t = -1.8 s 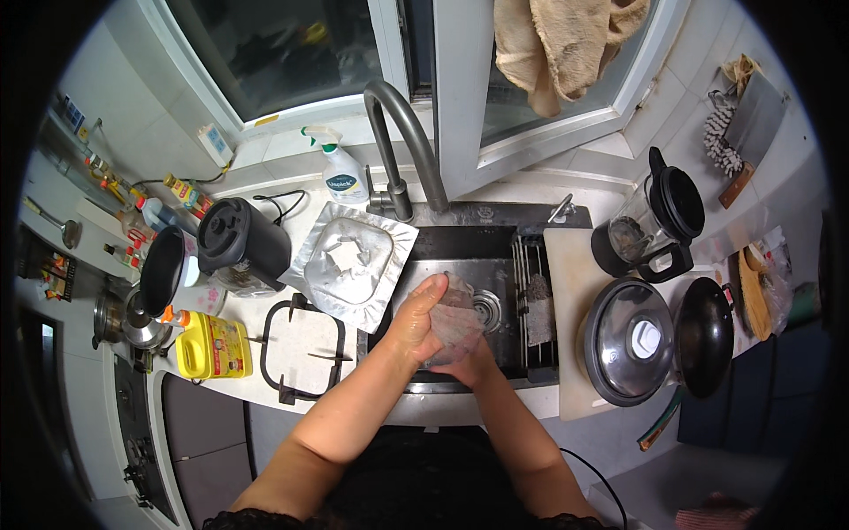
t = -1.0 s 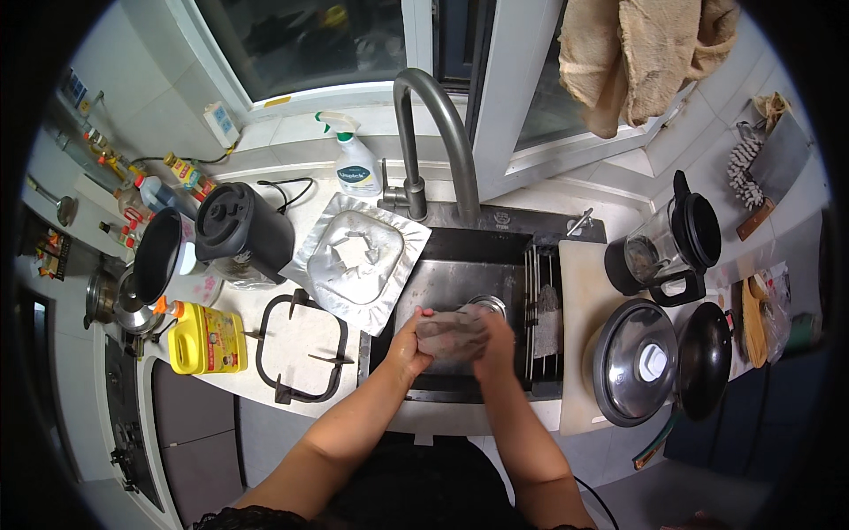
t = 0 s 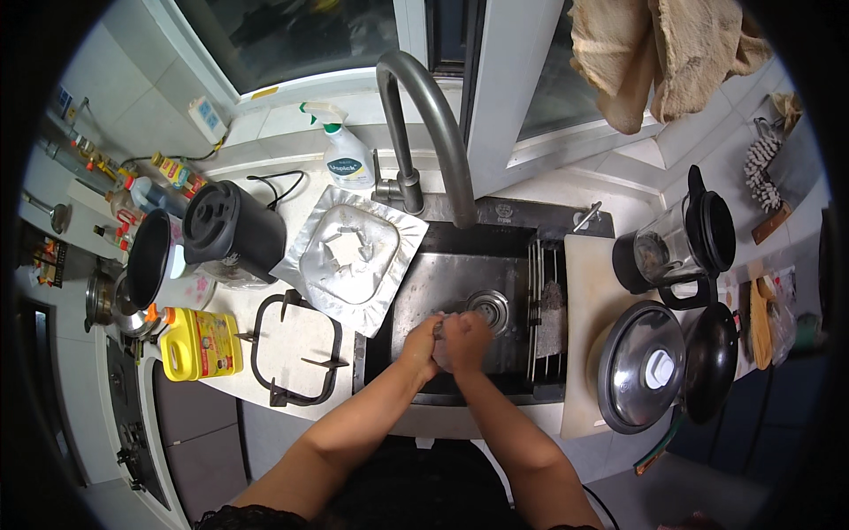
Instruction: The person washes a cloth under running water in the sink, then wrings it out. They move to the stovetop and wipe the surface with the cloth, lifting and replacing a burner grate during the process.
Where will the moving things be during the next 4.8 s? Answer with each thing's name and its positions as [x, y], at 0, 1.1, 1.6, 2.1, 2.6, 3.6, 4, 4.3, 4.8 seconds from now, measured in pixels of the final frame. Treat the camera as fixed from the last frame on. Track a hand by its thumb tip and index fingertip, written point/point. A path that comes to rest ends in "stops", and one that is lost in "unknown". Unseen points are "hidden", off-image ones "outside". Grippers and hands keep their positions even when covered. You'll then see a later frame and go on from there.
pinkish-gray dishcloth: [442, 344] [430, 348] [440, 334] [453, 345] [445, 342] [444, 305] [439, 298] [442, 292] [435, 273]
left hand: [438, 310]/[451, 319] [435, 320]/[447, 324] [418, 303]/[428, 290] [419, 315]/[450, 330] [430, 311]/[448, 324] [396, 206]/[394, 196] [371, 177]/[368, 162] [368, 176]/[366, 161] [366, 176]/[366, 155]
right hand: [450, 321]/[455, 329] [424, 335]/[432, 339] [482, 327]/[458, 331] [494, 318]/[452, 322] [445, 328]/[454, 331] [463, 284]/[468, 295] [453, 272]/[456, 287] [451, 264]/[448, 274] [440, 250]/[439, 260]

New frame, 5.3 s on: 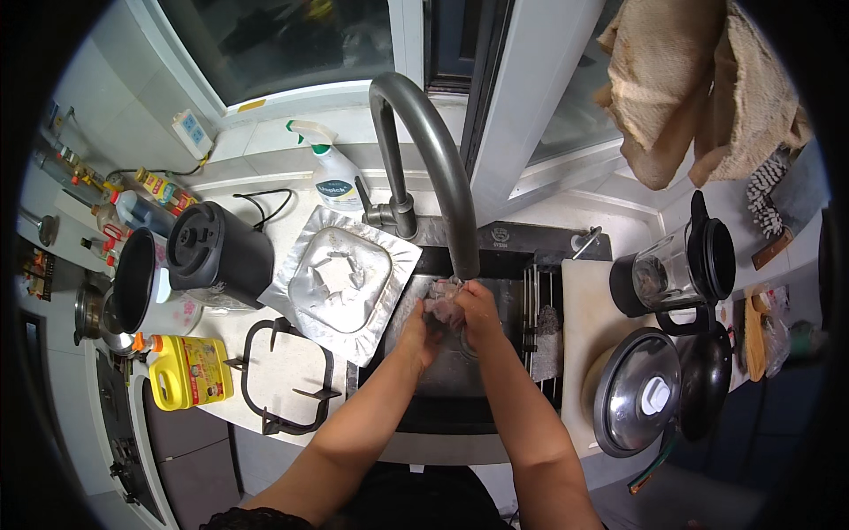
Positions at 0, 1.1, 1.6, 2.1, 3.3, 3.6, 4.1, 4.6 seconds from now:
pinkish-gray dishcloth: [444, 303] hidden [438, 337] [429, 325] [433, 319] [441, 322] [445, 324] [429, 337]
left hand: [417, 294]/[439, 299] [427, 304]/[439, 303] [433, 318]/[443, 316] [416, 323]/[426, 324] [425, 311]/[437, 313] [437, 305]/[446, 309] [437, 306]/[445, 306] [423, 301]/[445, 307]
right hand: [448, 294]/[448, 295] [439, 306]/[446, 311] [440, 303]/[443, 302] [439, 316]/[436, 304] [425, 328]/[433, 330] [443, 307]/[452, 310] [454, 305]/[443, 314] [419, 345]/[438, 341]

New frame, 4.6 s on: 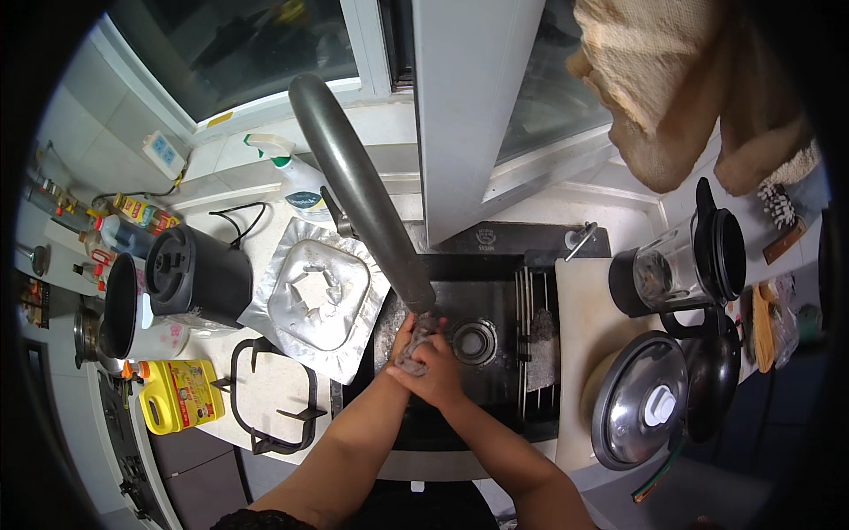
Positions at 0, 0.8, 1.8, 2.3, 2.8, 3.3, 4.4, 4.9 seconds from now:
pinkish-gray dishcloth: [417, 350] [420, 339] [438, 330] [426, 336] [435, 317] [430, 316] [423, 335] [423, 331]
left hand: [410, 311]/[433, 316] [425, 319]/[438, 320] [402, 315]/[412, 317] [409, 303]/[423, 310] [428, 322]/[432, 317] [402, 312]/[412, 307] [405, 307]/[437, 312] [417, 317]/[435, 321]
right hand: [405, 359]/[425, 355] [419, 341]/[428, 340] [461, 317]/[466, 303] [438, 339]/[438, 315] [442, 320]/[435, 317] [459, 307]/[447, 304] [433, 337]/[439, 339] [418, 348]/[425, 352]

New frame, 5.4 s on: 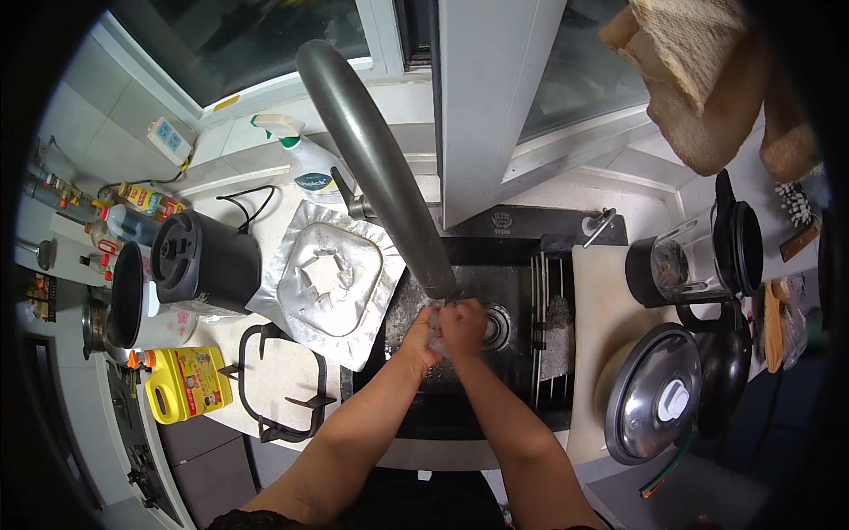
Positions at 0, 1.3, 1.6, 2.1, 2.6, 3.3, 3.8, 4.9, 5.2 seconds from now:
pinkish-gray dishcloth: [436, 330] [422, 334] [431, 334] [437, 326] [449, 313] [438, 312] [484, 308] [437, 311] [441, 296]
left hand: [435, 302]/[448, 305] [412, 299]/[437, 298] [428, 296]/[448, 298] [431, 312]/[447, 317] [418, 320]/[419, 323] [397, 322]/[410, 318] [440, 303]/[444, 296] [403, 331]/[407, 317] [405, 298]/[414, 306]
right hand: [436, 314]/[443, 320] [418, 335]/[430, 331] [429, 329]/[437, 318] [432, 321]/[441, 317] [467, 294]/[460, 286] [468, 288]/[474, 263] [528, 294]/[531, 278] [465, 295]/[460, 288] [467, 281]/[470, 280]

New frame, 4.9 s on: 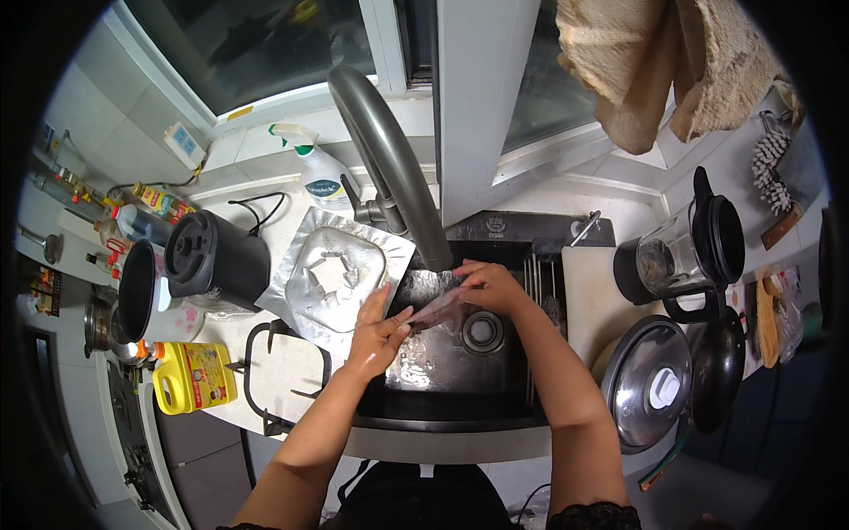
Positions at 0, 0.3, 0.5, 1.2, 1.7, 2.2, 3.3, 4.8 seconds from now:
pinkish-gray dishcloth: [436, 309] [440, 296] [444, 309] [435, 303] [437, 307] [408, 318] [417, 314] [443, 327]
left hand: [405, 328]/[409, 315] [407, 297]/[416, 305] [425, 303]/[425, 304] [410, 302]/[414, 297] [389, 297]/[389, 295] [357, 310]/[364, 306] [371, 317]/[377, 312] [421, 313]/[440, 312]
right hand: [463, 294]/[458, 288] [465, 282]/[468, 282] [454, 290]/[463, 283] [467, 290]/[463, 281] [481, 286]/[471, 287] [443, 290]/[436, 293] [451, 278]/[445, 275] [456, 314]/[451, 301]

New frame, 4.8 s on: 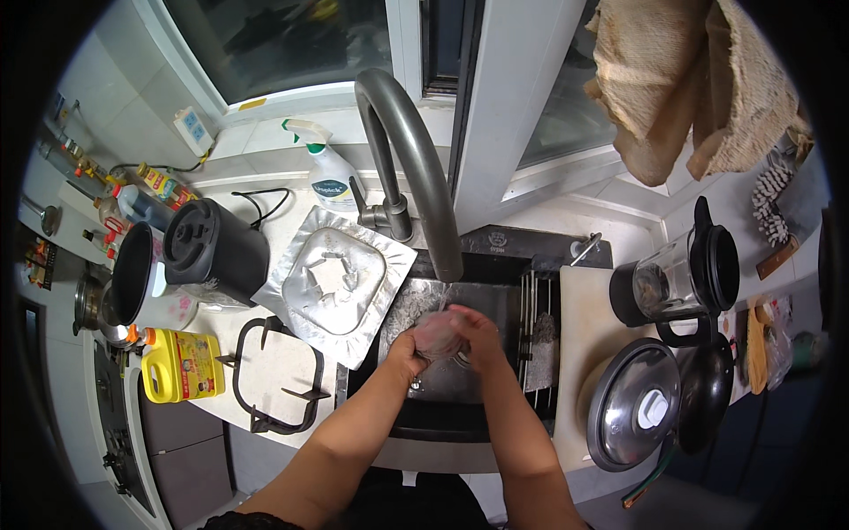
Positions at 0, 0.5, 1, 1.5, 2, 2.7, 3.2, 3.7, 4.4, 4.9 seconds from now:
pinkish-gray dishcloth: [439, 335] [448, 336] [446, 314] [446, 321] [432, 321] [442, 314] [435, 323] [423, 327] [450, 325] [442, 320]
left hand: [419, 320]/[437, 320] [464, 356]/[454, 348] [451, 347]/[444, 335] [449, 343]/[432, 314] [406, 313]/[420, 306] [410, 300]/[424, 301] [398, 300]/[414, 297] [355, 299]/[374, 300] [405, 302]/[446, 306] [356, 205]/[350, 204]
right hand: [453, 323]/[450, 310] [445, 318]/[449, 318] [439, 316]/[446, 313] [454, 293]/[444, 301] [475, 319]/[472, 307] [461, 318]/[456, 309] [467, 316]/[459, 311] [472, 312]/[470, 308] [451, 312]/[451, 308] [450, 309]/[444, 306]

